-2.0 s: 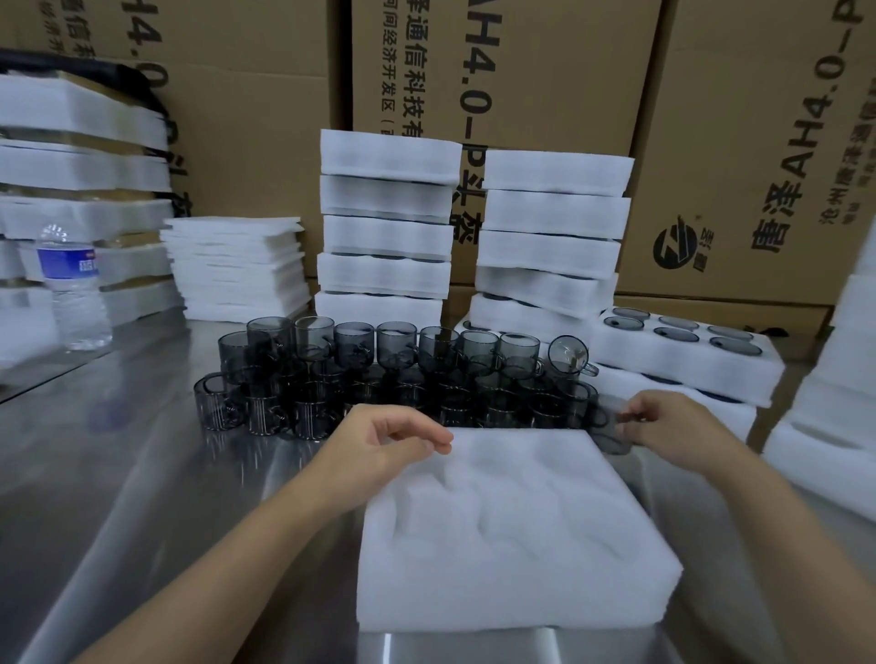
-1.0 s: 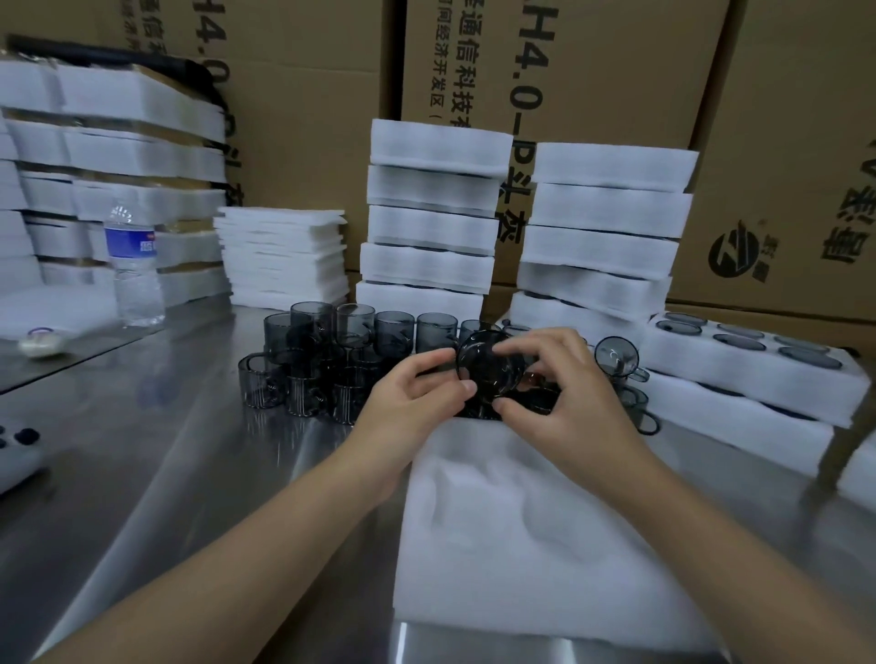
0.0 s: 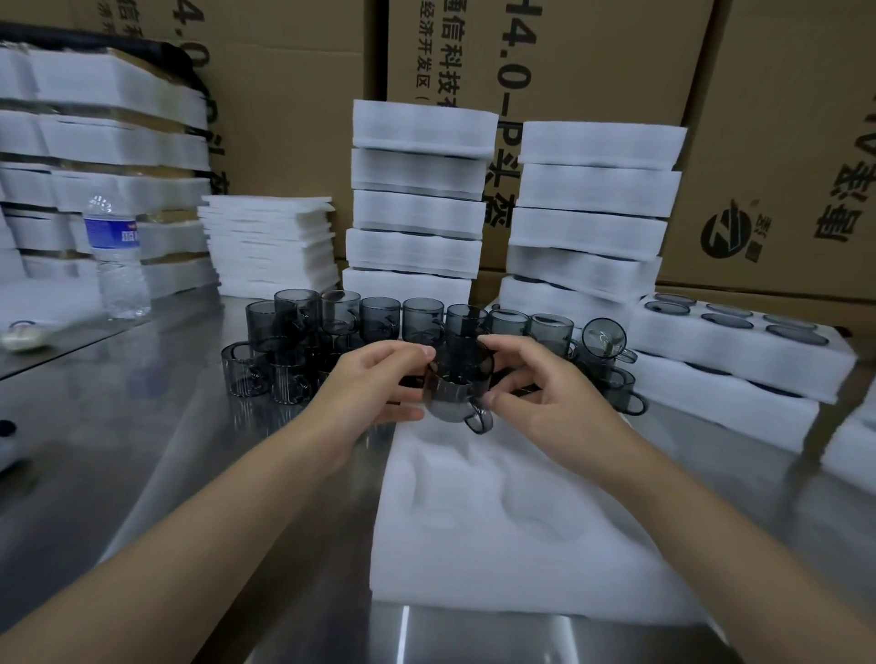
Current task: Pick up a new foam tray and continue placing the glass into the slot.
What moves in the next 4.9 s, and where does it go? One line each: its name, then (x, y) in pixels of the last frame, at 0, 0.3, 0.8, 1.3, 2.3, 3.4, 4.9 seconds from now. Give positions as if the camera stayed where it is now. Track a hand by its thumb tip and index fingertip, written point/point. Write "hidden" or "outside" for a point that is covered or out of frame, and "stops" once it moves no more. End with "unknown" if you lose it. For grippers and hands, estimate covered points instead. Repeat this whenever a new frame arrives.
smoky gray glass mug: (458, 381) (458, 393) (443, 409) (445, 413) (445, 425) stops
left hand: (431, 349)/(443, 353) (429, 364)/(442, 375) (427, 386)/(432, 389) (439, 402)/(453, 368) (438, 428)/(447, 398) (443, 425)/(453, 397) (455, 375)/(450, 346)
right hand: (482, 392)/(470, 339) (489, 402)/(466, 348) (463, 411)/(448, 370) (461, 407)/(449, 373) (539, 353)/(525, 337) (579, 406)/(594, 423) (468, 407)/(470, 330)

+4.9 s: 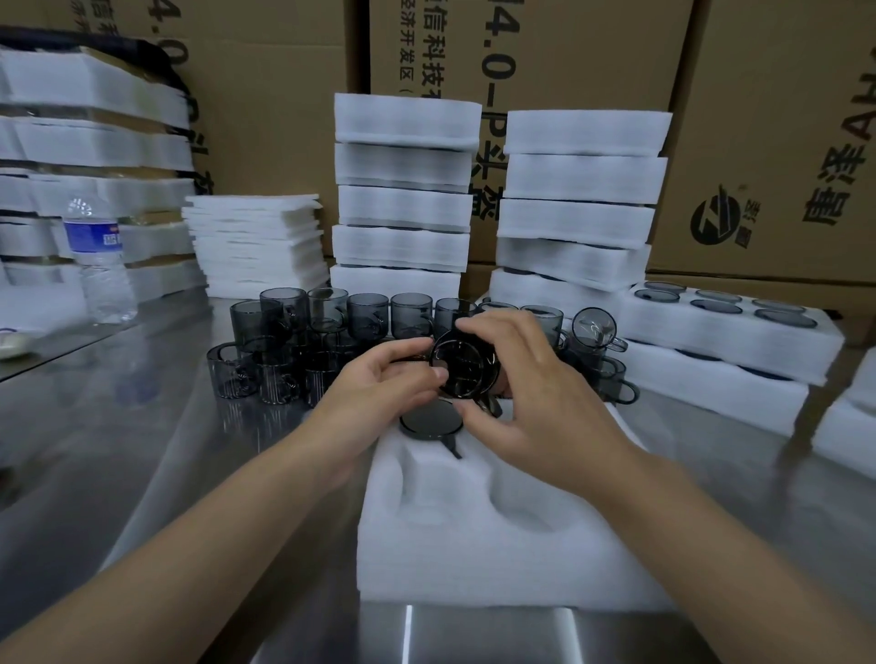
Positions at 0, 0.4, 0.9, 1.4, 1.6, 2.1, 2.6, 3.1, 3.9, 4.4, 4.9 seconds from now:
smoky gray glass mug: (464, 366) (459, 366) (463, 369) (485, 370) (523, 384) (514, 406) (512, 417) stops
left hand: (441, 369)/(436, 340) (436, 368)/(433, 338) (435, 368)/(437, 343) (443, 366)/(446, 352) (445, 385)/(452, 371) (440, 387)/(459, 380) (445, 393)/(460, 384) (470, 443)/(501, 410) (473, 444)/(506, 425) stops
right hand: (455, 401)/(454, 323) (454, 406)/(460, 316) (449, 411)/(455, 322) (474, 377)/(497, 303) (520, 377)/(509, 322) (511, 419)/(476, 365) (498, 437)/(470, 396) (508, 378)/(532, 413) (546, 381)/(524, 367) (551, 387)/(551, 400) (545, 384)/(564, 395)

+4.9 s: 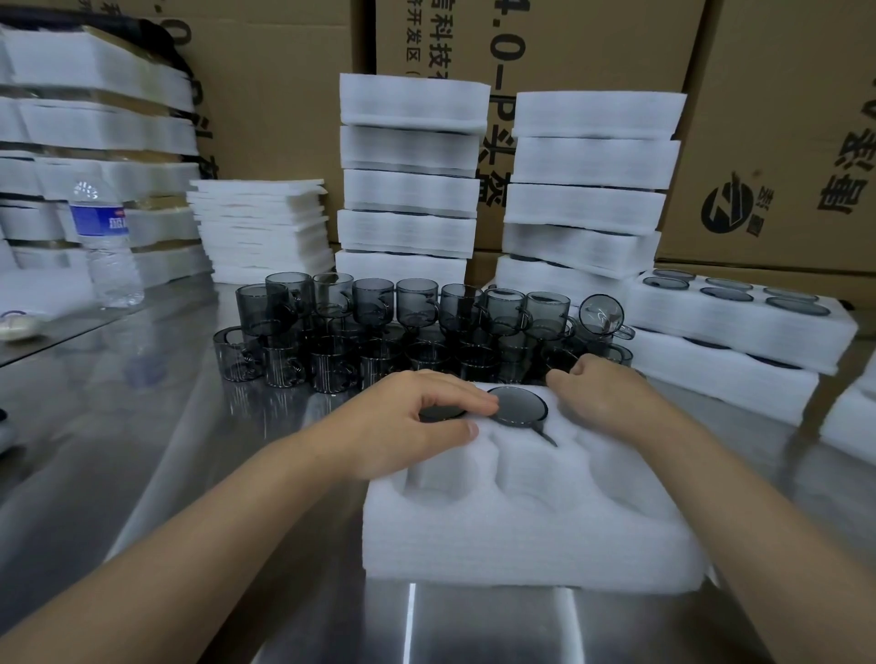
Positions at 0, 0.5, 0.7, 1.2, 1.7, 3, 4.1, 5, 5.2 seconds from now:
white foam tray with six slots: (523, 479) (523, 479) (523, 479) (480, 475) stops
smoky gray glass mug: (439, 409) (439, 409) (439, 409) (403, 398) (394, 403) stops
smoky gray glass mug: (517, 407) (517, 407) (517, 407) (477, 404) stops
smoky gray glass mug: (560, 361) (549, 338) (530, 328) (475, 333) (464, 332) (463, 345) (492, 340) (555, 390) (551, 397)
left hand: (478, 426)/(511, 406) (480, 425)/(506, 408) (496, 427)/(515, 410) (473, 389)/(464, 409) (425, 303)/(436, 313) (427, 335)/(447, 338) (434, 335)/(451, 336) (442, 350)/(461, 357) (441, 353)/(461, 357)
right hand: (551, 370)/(570, 381) (555, 325)/(569, 344) (541, 309)/(549, 335) (484, 324)/(497, 343) (477, 335)/(495, 339) (451, 377)/(471, 301) (476, 359)/(502, 285) (551, 411)/(522, 363) (546, 424)/(516, 375)

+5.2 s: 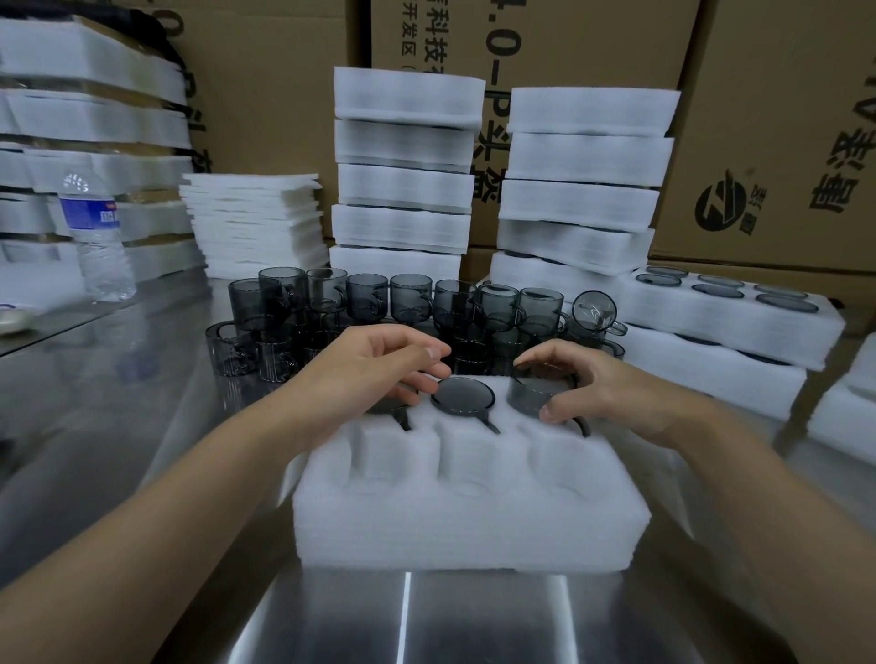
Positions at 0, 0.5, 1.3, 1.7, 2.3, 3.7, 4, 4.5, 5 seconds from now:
smoky gray glass mug: hidden hidden (372, 354) (371, 355) (380, 326) (472, 328) (470, 329) (469, 330) (467, 351)
left hand: (434, 348)/(453, 352) (433, 348)/(452, 352) (323, 368)/(353, 334) (367, 372)/(369, 349) (372, 328)/(384, 324) (456, 360)/(453, 275) (452, 359)/(457, 279) (455, 355)/(451, 298) (468, 399)/(472, 286)
right hand: (537, 419)/(508, 370) (526, 408)/(503, 382) (524, 411)/(504, 383) (535, 416)/(517, 389) (528, 422)/(516, 393) (493, 328)/(468, 291) (501, 323)/(471, 287) (499, 317)/(467, 300) (483, 335)/(457, 308)

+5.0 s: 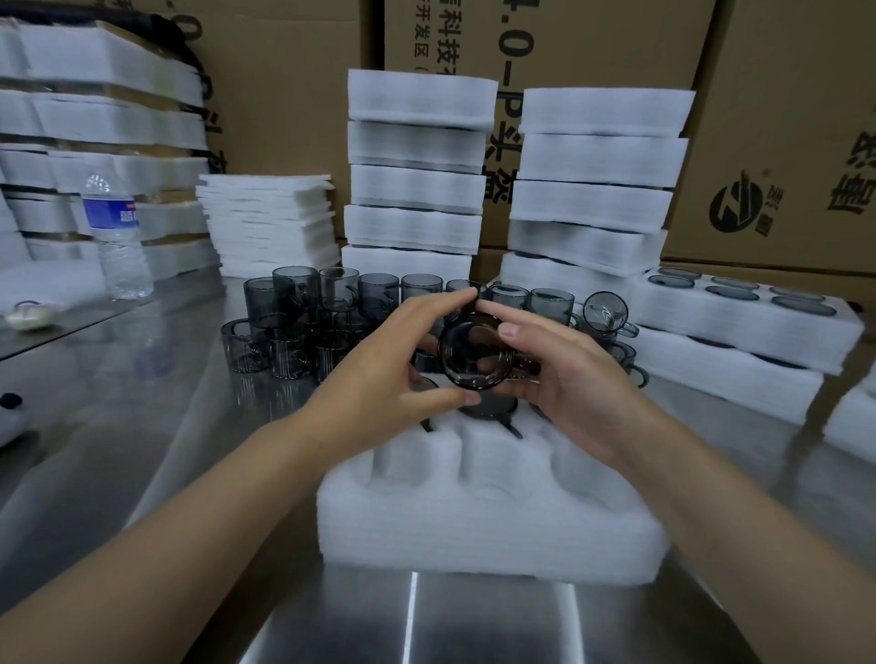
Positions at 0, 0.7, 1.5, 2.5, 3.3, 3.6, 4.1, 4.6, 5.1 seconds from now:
smoky gray glass mug: (478, 350) (441, 331) (402, 405) (398, 443) (398, 456) (399, 457) (404, 470) (397, 467) (393, 458)
left hand: (478, 398)/(483, 285) (476, 373)/(436, 295) (370, 384)/(413, 334) (365, 446)/(410, 364) (368, 473)/(417, 385) (401, 416)/(439, 354) (490, 421)/(494, 379) (486, 429)/(494, 391) (485, 430)/(491, 389)
right hand: (494, 335)/(469, 307) (465, 338)/(491, 316) (388, 449)/(391, 364) (372, 486)/(359, 399) (378, 491)/(372, 425) (381, 483)/(374, 426) (480, 363)/(477, 345) (494, 364)/(505, 371) (508, 364)/(502, 374)

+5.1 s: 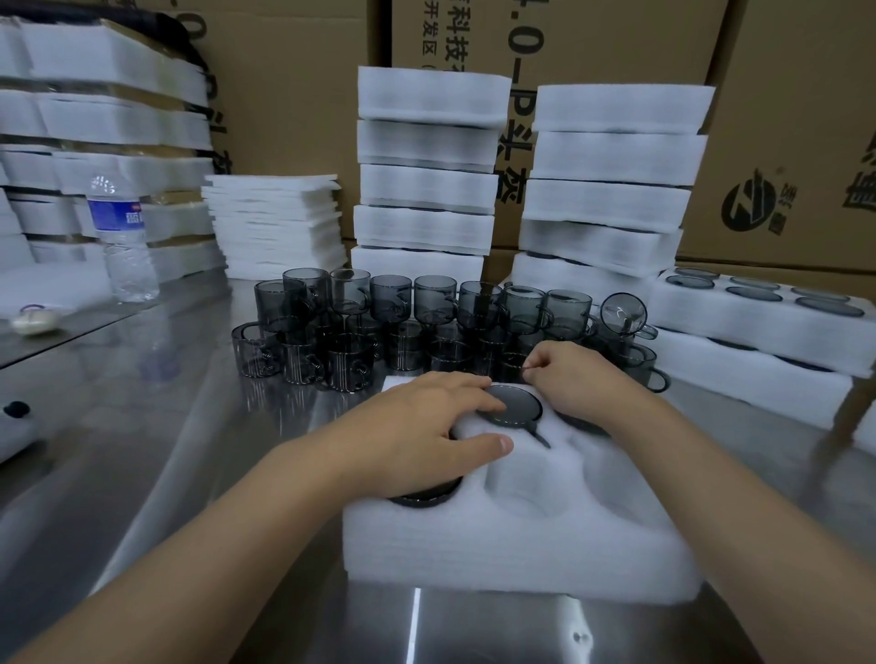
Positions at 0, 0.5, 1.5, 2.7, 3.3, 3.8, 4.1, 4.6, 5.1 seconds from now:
smoky gray glass mug: (513, 363) (499, 323) (481, 335) (481, 338) (492, 346) (530, 379) (544, 423) (527, 462) (527, 466)
left hand: (512, 439)/(514, 396) (466, 332)/(460, 322) (459, 325)/(444, 315) (455, 340)/(453, 319) (492, 387)/(469, 329) (491, 346)/(470, 309) (477, 329)/(471, 307) (512, 406)/(487, 341) (505, 445)/(487, 354)
right hand: (527, 368)/(522, 379) (526, 307)/(520, 318) (516, 351)/(502, 289) (521, 342)/(504, 296) (515, 380)/(488, 310) (518, 403)/(511, 320) (557, 451)/(498, 378) (538, 525)/(476, 431) (517, 420)/(492, 380)

